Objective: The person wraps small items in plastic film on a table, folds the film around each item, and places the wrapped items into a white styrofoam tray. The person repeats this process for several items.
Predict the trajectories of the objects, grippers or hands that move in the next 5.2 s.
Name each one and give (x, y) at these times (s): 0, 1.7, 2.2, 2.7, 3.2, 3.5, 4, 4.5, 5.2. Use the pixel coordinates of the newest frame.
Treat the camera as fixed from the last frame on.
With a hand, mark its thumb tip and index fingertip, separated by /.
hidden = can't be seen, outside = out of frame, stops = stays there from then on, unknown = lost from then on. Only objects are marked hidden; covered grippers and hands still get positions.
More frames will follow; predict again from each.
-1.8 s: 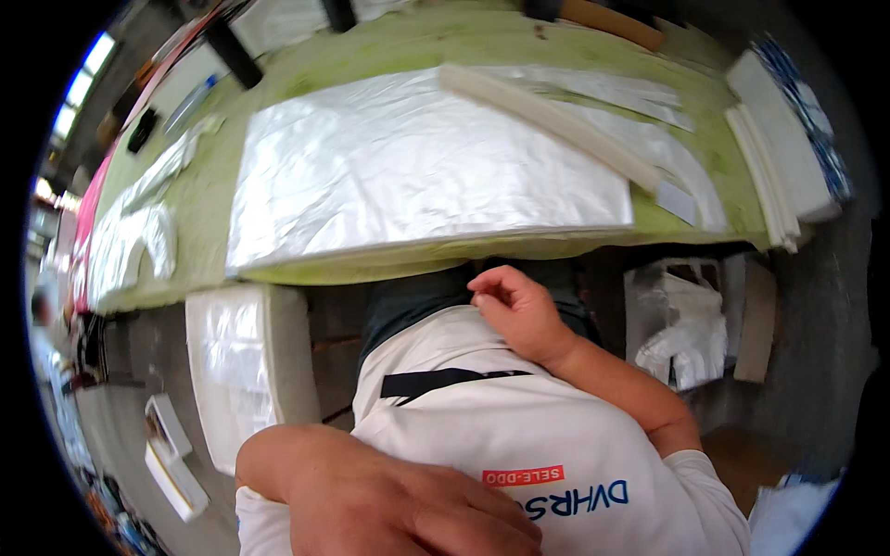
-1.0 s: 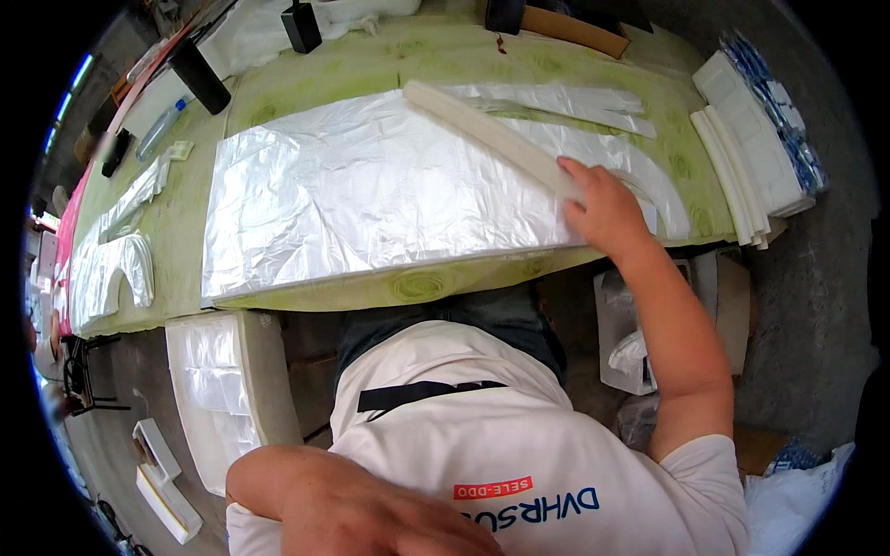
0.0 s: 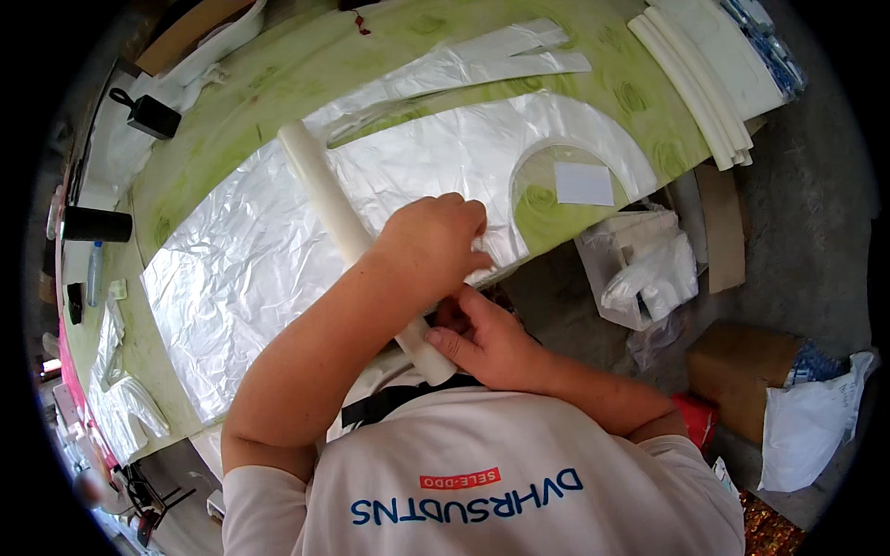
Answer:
long cream-white tube: (359, 250) (263, 347) (230, 357) (235, 340) (197, 362) (195, 374) (225, 346) (226, 349) (189, 376)
thin translucent plastic sheet: (396, 202) (346, 239) (330, 236) (315, 235) (284, 256) (274, 267) (272, 261) (267, 262) (221, 301)
left hand: (478, 255)/(471, 234) (317, 276)/(294, 233) (329, 289)/(329, 261) (323, 311)/(297, 258) (323, 325)/(299, 284) (268, 357)/(253, 346) (276, 332)/(244, 297) (277, 318)/(237, 275) (280, 370)/(238, 329)
right hand: (431, 338)/(432, 292) (412, 341)/(389, 325) (381, 354)/(353, 340) (312, 184)/(306, 143) (283, 356)/(256, 332) (320, 378)/(299, 365) (315, 396)/(298, 381) (310, 398)/(294, 385) (337, 418)/(318, 419)

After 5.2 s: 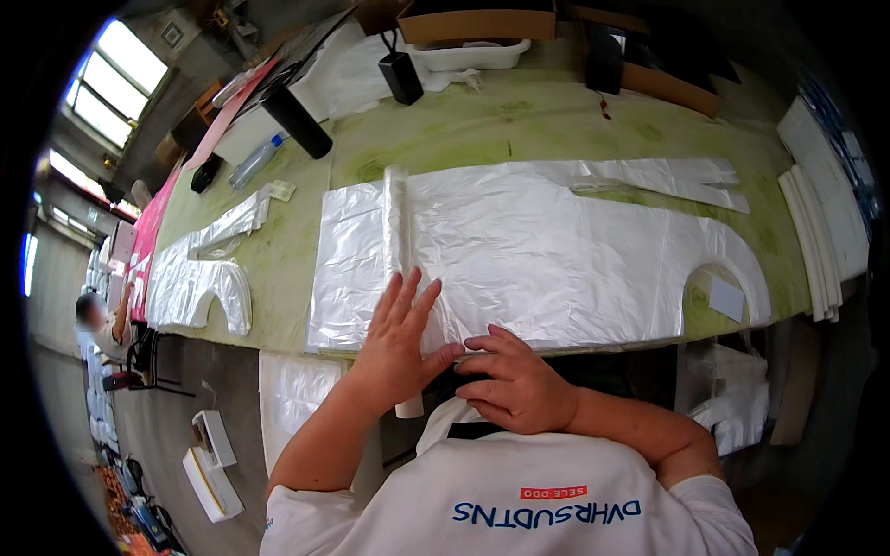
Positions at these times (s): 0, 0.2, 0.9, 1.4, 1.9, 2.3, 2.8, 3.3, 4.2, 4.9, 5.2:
long cream-white tube: (399, 285) (361, 294) (316, 298) (448, 318) (469, 336) (478, 336) (529, 287) (586, 325) (565, 318) (655, 429) (636, 330)
thin translucent plastic sheet: (396, 260) (360, 269) (321, 269) (447, 278) (469, 310) (477, 309) (516, 256) (568, 284) (549, 290) (541, 273) (545, 280)
left hand: (441, 342)/(430, 286) (358, 335)/(351, 286) (326, 340)/(291, 304) (462, 360)/(455, 322) (495, 416)/(452, 353) (492, 404)/(463, 353) (528, 385)/(497, 317) (510, 199)/(501, 182) (498, 194)/(492, 194) (497, 181)/(482, 158) (552, 375)/(575, 302)
right hand: (478, 405)/(466, 396) (490, 406)/(479, 396) (500, 402)/(490, 394) (498, 362)/(485, 341) (488, 359)/(478, 370) (492, 375)/(490, 385) (550, 353)/(547, 328) (604, 398)/(603, 368) (588, 407)/(594, 367) (667, 505)/(677, 473) (688, 419)/(699, 378)

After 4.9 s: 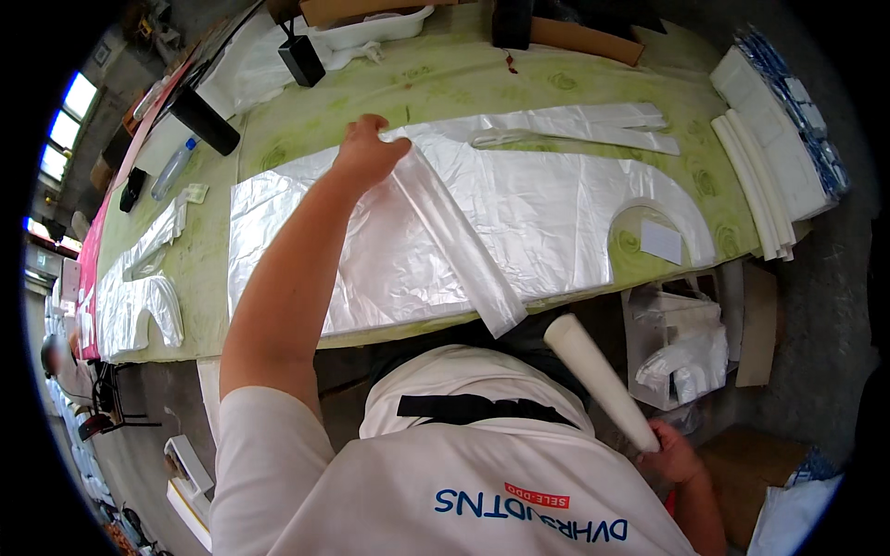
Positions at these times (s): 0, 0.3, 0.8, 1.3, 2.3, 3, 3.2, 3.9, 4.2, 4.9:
long cream-white tube: (605, 385) (562, 283) (504, 177) (522, 175) stops
thin translucent plastic sheet: (455, 236) (454, 241) (459, 262) (465, 290) (460, 254) (481, 287) (479, 264) (480, 261) (475, 268) (477, 279)
left hand: (398, 148)/(383, 127) (476, 340)/(488, 260) (456, 328)/(491, 297) (450, 341)/(481, 292) (471, 329)/(475, 251) (443, 304)/(459, 277) (457, 282)/(450, 244) (452, 297)/(415, 225) (458, 299)/(443, 241) (447, 307)/(442, 259)
right hand: (634, 461)/(638, 428) (636, 372)/(643, 328) (586, 218)/(582, 181) (496, 307)/(483, 287) (488, 289)/(491, 254) (510, 311)/(504, 295) (502, 292)/(510, 288) (500, 287)/(512, 283) (499, 287)/(512, 284) (500, 312)/(512, 280)

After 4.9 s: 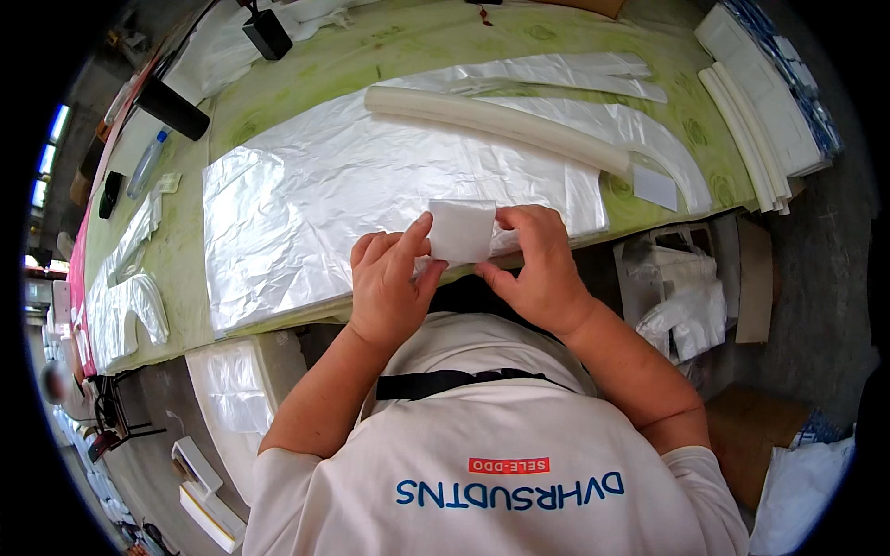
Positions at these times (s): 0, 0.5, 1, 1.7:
thin translucent plastic sheet: (462, 231) (461, 263) (456, 228) (451, 272)
left hand: (432, 265)/(422, 211) (428, 270)/(430, 219) (443, 264)/(437, 206) (436, 304)/(445, 290)
right hand: (489, 266)/(499, 229) (496, 268)/(493, 254) (485, 251)/(493, 244) (476, 281)/(470, 245)

